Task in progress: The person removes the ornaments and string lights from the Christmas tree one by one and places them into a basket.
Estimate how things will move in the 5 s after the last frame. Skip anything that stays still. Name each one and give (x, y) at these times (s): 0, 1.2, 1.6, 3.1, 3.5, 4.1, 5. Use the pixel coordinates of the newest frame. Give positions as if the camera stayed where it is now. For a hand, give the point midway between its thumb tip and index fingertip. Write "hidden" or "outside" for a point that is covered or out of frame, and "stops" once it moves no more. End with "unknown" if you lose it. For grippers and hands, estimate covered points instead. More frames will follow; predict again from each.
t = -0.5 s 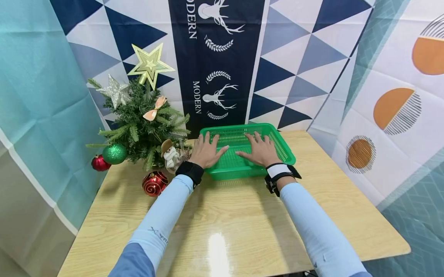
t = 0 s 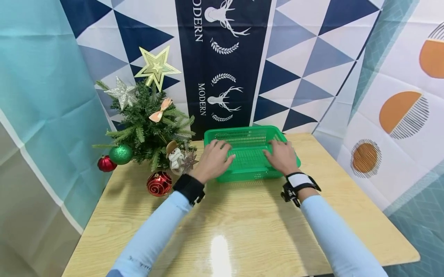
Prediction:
pale pink ribbon bow: hidden hidden hidden (257, 167) (229, 140) (197, 124) (144, 107)
left hand: (239, 151) (154, 130) (160, 115) (150, 101) (195, 126) (189, 125) (135, 105)
right hand: (275, 146) (303, 157) (303, 157) (268, 163) (240, 144) (241, 134) (301, 154)

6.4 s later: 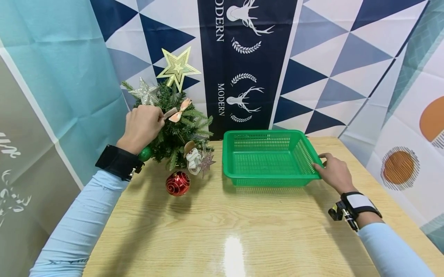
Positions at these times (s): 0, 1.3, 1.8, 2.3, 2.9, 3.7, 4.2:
pale pink ribbon bow: (167, 115) (184, 108) (210, 112) (228, 125) (242, 138) (248, 148) (255, 153)
left hand: (169, 120) (188, 110) (211, 116) (229, 129) (242, 143) (250, 152) (257, 156)

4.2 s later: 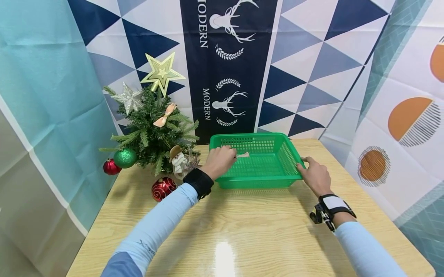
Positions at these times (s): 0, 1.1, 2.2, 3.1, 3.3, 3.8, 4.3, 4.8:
pale pink ribbon bow: (240, 155) (245, 164) (242, 171) hidden hidden hidden hidden hidden
left hand: (242, 158) (248, 166) (246, 174) (218, 126) (188, 115) (170, 123) (171, 121) (170, 116)

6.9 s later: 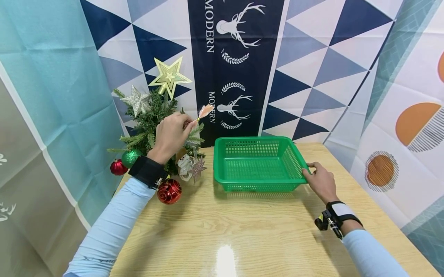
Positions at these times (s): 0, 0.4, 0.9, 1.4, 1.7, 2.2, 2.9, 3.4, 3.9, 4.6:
peach ribbon bow: (201, 116) (211, 124) (220, 131) (228, 139) (232, 143) (239, 149) (244, 153) (246, 156) (246, 161) (247, 165)
left hand: (202, 123) (212, 130) (220, 137) (229, 144) (233, 148) (240, 153) (245, 158) (247, 161) (248, 165) (248, 169)

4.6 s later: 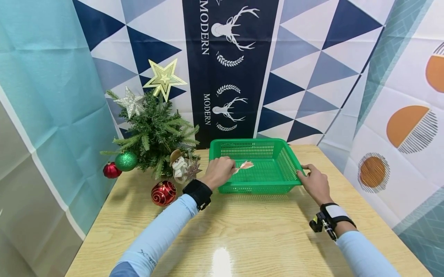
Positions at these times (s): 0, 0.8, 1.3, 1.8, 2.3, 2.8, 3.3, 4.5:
peach ribbon bow: (242, 167) hidden hidden (219, 179) stops
white snowman ornament with brown hat: (179, 166) (179, 166) (179, 166) (179, 166) (176, 167) (175, 165) (175, 163) (198, 160)
left hand: (243, 171) (243, 172) (239, 164) (180, 143) (174, 145) (174, 139) (178, 136) (202, 135)

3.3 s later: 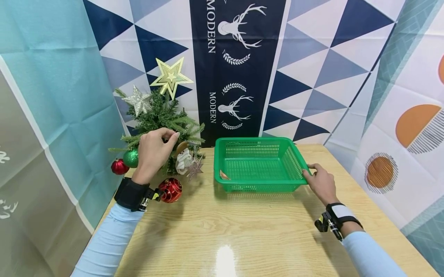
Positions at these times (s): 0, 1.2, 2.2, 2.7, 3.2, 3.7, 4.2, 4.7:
white snowman ornament with brown hat: (184, 158) (204, 155) (220, 164) (225, 163) (231, 163) (238, 165) (242, 164) (245, 166)
left hand: (184, 134) (209, 133) (230, 138) (237, 139) (243, 140) (248, 141) (253, 142) (257, 145)

